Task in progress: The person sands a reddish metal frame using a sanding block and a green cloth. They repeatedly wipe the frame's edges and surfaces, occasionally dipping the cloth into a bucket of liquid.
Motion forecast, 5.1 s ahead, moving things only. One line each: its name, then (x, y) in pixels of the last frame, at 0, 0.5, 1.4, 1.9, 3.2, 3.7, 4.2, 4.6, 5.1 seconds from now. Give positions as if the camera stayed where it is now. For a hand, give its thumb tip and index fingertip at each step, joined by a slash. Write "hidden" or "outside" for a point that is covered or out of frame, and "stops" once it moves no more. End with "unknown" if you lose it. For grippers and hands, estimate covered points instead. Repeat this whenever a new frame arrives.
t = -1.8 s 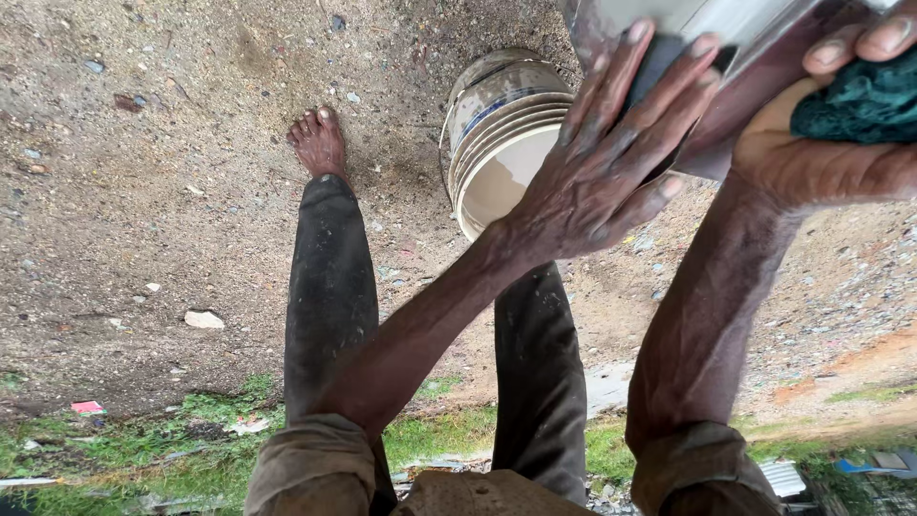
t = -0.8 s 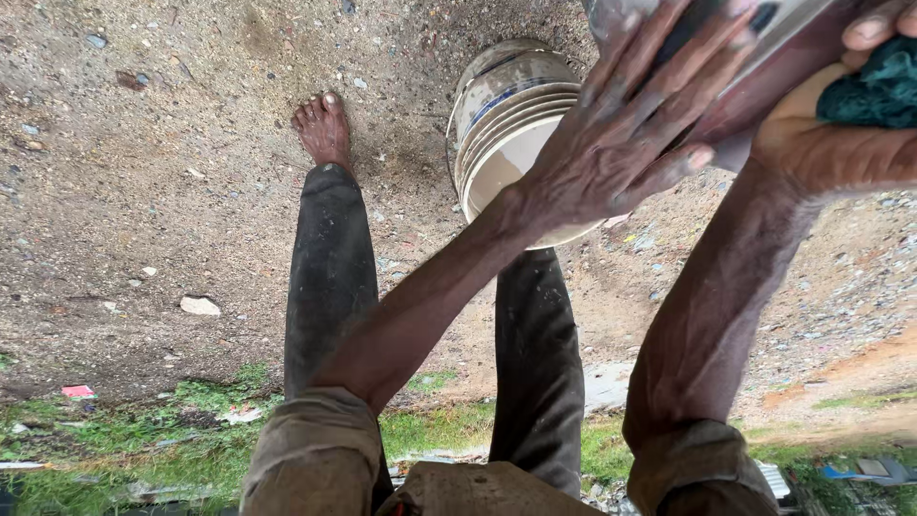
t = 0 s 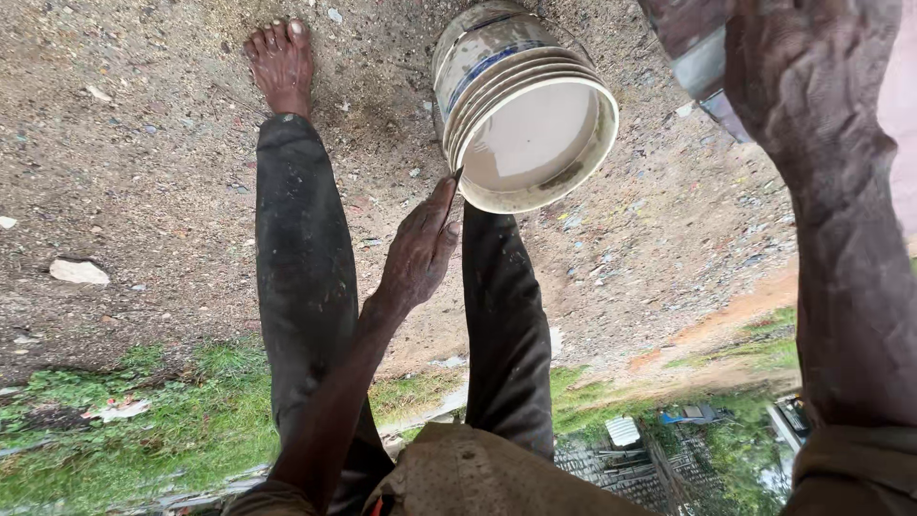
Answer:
dark sandpaper pad: (451, 193) (457, 162) (643, 93) (649, 89) (430, 190) (495, 154) (490, 149) (640, 67) (682, 46)
green cloth: (682, 141) (589, 172) (627, 236) (611, 239) hidden (510, 157) (508, 195) (496, 219) (499, 224)
left hand: (454, 225)/(447, 182) (464, 185)/(452, 136) (618, 183)/(643, 113) (657, 160)/(686, 82) (433, 216)/(428, 175) (504, 157)/(495, 143) (489, 175)/(492, 130) (620, 145)/(646, 77) (675, 129)/(702, 60)
right hand: (737, 42)/(742, 10) (594, 173)/(596, 138) (648, 225)/(644, 214) (633, 226)/(632, 210) (602, 122)/(590, 104) (499, 152)/(499, 142) (511, 181)/(505, 168) (508, 187)/(499, 180) (503, 200)/(498, 189)

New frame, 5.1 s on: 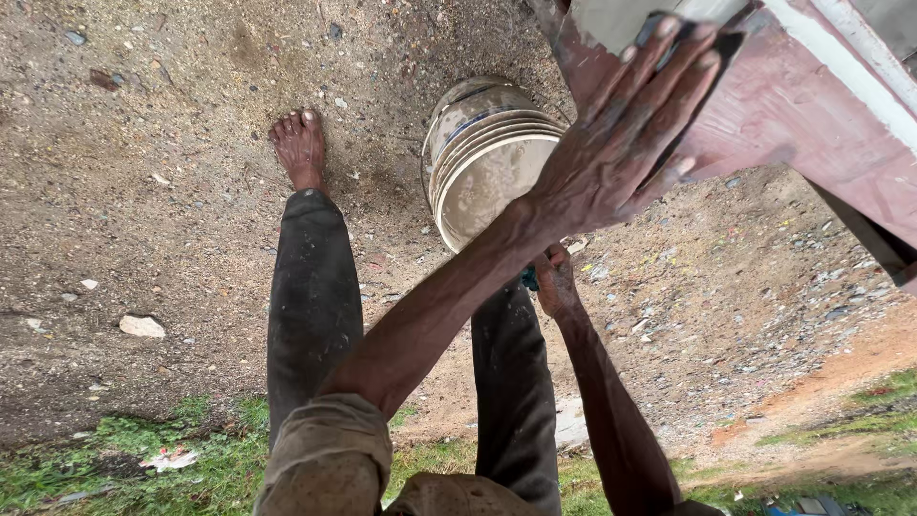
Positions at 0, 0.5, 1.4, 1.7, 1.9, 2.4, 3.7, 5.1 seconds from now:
dark sandpaper pad: (688, 60) (725, 84) (444, 199) (439, 215) (485, 161) (629, 43) (626, 82) (607, 99)
green cloth: (532, 275) (563, 229) (694, 36) (600, 138) (616, 205) (655, 154) (675, 213) (682, 206)
left hand: (700, 154)/(710, 69) (664, 170)/(675, 110) (455, 224)/(444, 177) (454, 223)/(439, 178) (496, 197)/(478, 146) (661, 66)/(641, 5) (623, 158)/(617, 106) (604, 169)/(594, 115)
right hand: (534, 249)/(529, 238) (535, 242)/(532, 233) (723, 71)/(719, 31) (614, 165)/(598, 141) (613, 191)/(616, 161) (640, 124)/(651, 136) (680, 194)/(689, 200) (702, 179)/(687, 181)

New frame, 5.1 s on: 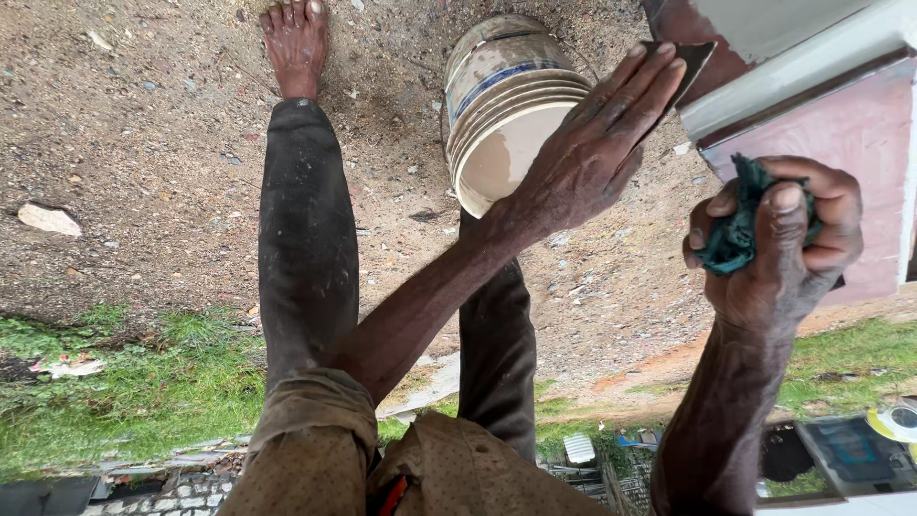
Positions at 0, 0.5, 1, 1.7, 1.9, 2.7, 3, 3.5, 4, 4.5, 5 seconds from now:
dark sandpaper pad: (673, 75) (715, 65) outside (754, 88) (745, 49) (725, 76) (722, 112) (699, 8) (728, 108) (735, 103) (785, 73)
green cloth: (748, 218) (723, 225) (731, 181) (879, 119) (893, 71) (869, 48) (868, 57) stops
left hand: (638, 149)/(660, 90) (713, 98)/(726, 39) (742, 65)/outside (754, 147)/(766, 58) (749, 115)/(748, 20) (728, 123)/(709, 56) (723, 139)/(702, 78) (738, 60)/outside (715, 145)/(716, 76) (727, 179)/(737, 106) (726, 182)/(738, 110)
right hand: (788, 198)/(755, 192) (737, 164)/(714, 192) (747, 140)/(732, 163) outside/(907, 92) (907, 122)/(889, 65) (883, 69)/outside (873, 82)/(913, 28) (887, 88)/(893, 34) (883, 94)/(902, 39) (877, 88)/(905, 35) (875, 91)/(912, 42)

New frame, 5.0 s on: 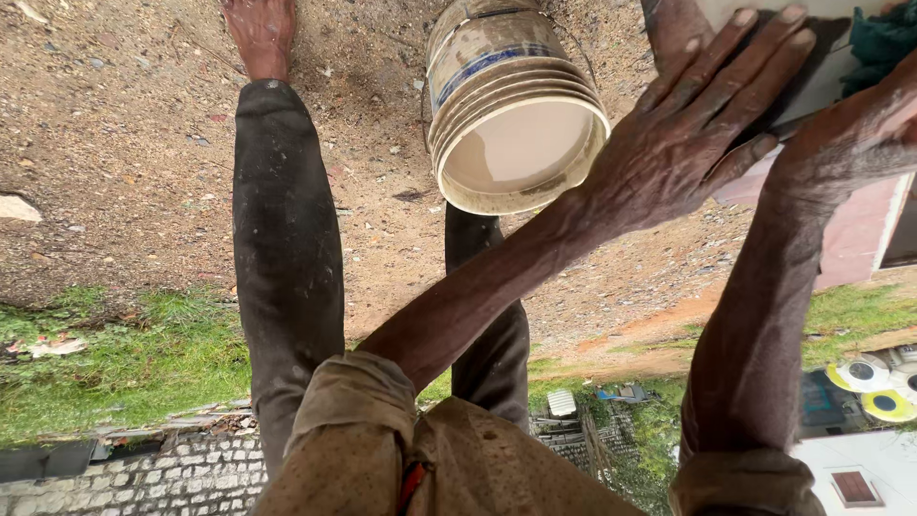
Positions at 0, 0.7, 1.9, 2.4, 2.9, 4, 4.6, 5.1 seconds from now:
dark sandpaper pad: (795, 57) (717, 12) outside (713, 83) (749, 29) (749, 90) (756, 63) hidden
green cloth: (881, 46) (885, 41) (875, 38) (869, 30) (870, 31) (884, 30) (883, 14) (888, 20)
left hand: (722, 173)/(742, 96) (739, 62)/outside (749, 62)/outside (729, 131)/(725, 56) (716, 156)/(732, 90) (746, 124)/(746, 37) (761, 118)/(768, 33) (747, 28)/outside
right hand: (886, 77)/outside (886, 72)/outside (866, 78)/outside (859, 80)/outside (866, 67)/outside (884, 51)/outside (883, 49)/outside (909, 47)/outside

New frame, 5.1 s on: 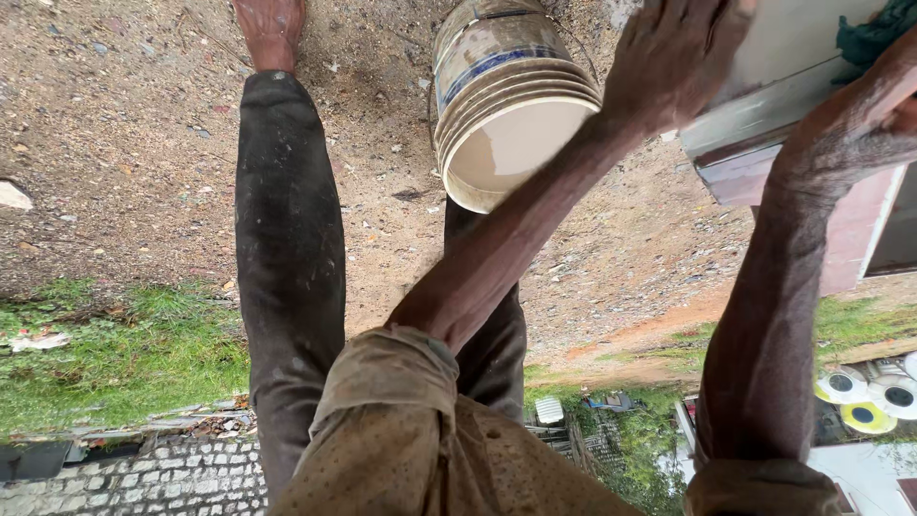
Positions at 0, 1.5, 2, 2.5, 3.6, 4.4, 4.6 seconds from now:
dark sandpaper pad: hidden (796, 58) (710, 12) (736, 37) hidden (660, 110) (516, 149)
green cloth: (871, 36) (859, 31) (864, 34) (866, 34) (837, 54) (712, 147) (677, 174)
left hand: (740, 39)/outside (735, 151)/(756, 75) (710, 108)/(708, 46) (734, 83)/(728, 5) (725, 90)/(743, 26) (636, 143)/(658, 88) (536, 169)/(547, 119)
right hand: (890, 62)/outside (861, 62)/(914, 13) (877, 61)/outside (867, 59)/outside (836, 80)/(882, 45) unknown

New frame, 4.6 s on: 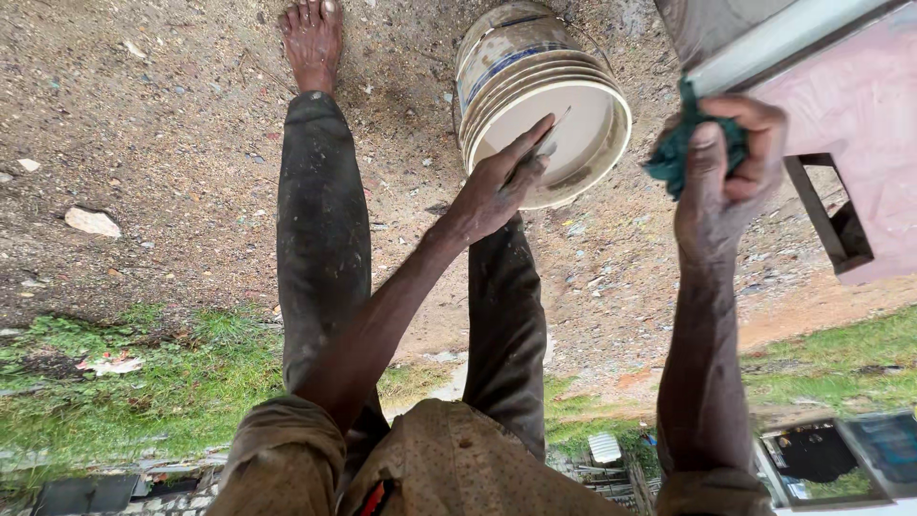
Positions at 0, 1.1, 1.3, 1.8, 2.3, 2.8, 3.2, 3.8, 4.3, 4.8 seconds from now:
dark sandpaper pad: (536, 148) (479, 177) (448, 166) (391, 98) (534, 62) (727, 44) (686, 103) (661, 36) outside outside
green cloth: (693, 146) (874, 2) (778, 37) (706, 109) (625, 190) (702, 225) (704, 223) (656, 162) (624, 109) (629, 106)
left hand: (557, 165)/(563, 118) (486, 185)/(488, 155) (449, 175)/(455, 144) (390, 113)/(391, 81) (542, 96)/(538, 34) (727, 146)/(712, 67) (722, 155)/(716, 80) (648, 76)/(658, 12) (634, 82)/outside (634, 81)/(649, 3)
right hand: (708, 132)/(709, 111) (766, 12)/outside (685, 45)/(691, 22) (676, 28)/(683, 5) (655, 167)/(637, 150) (703, 203)/(720, 191) (710, 200)/(716, 192) (664, 136)/(666, 127) (649, 79)/(636, 94) (663, 73)/(643, 91)

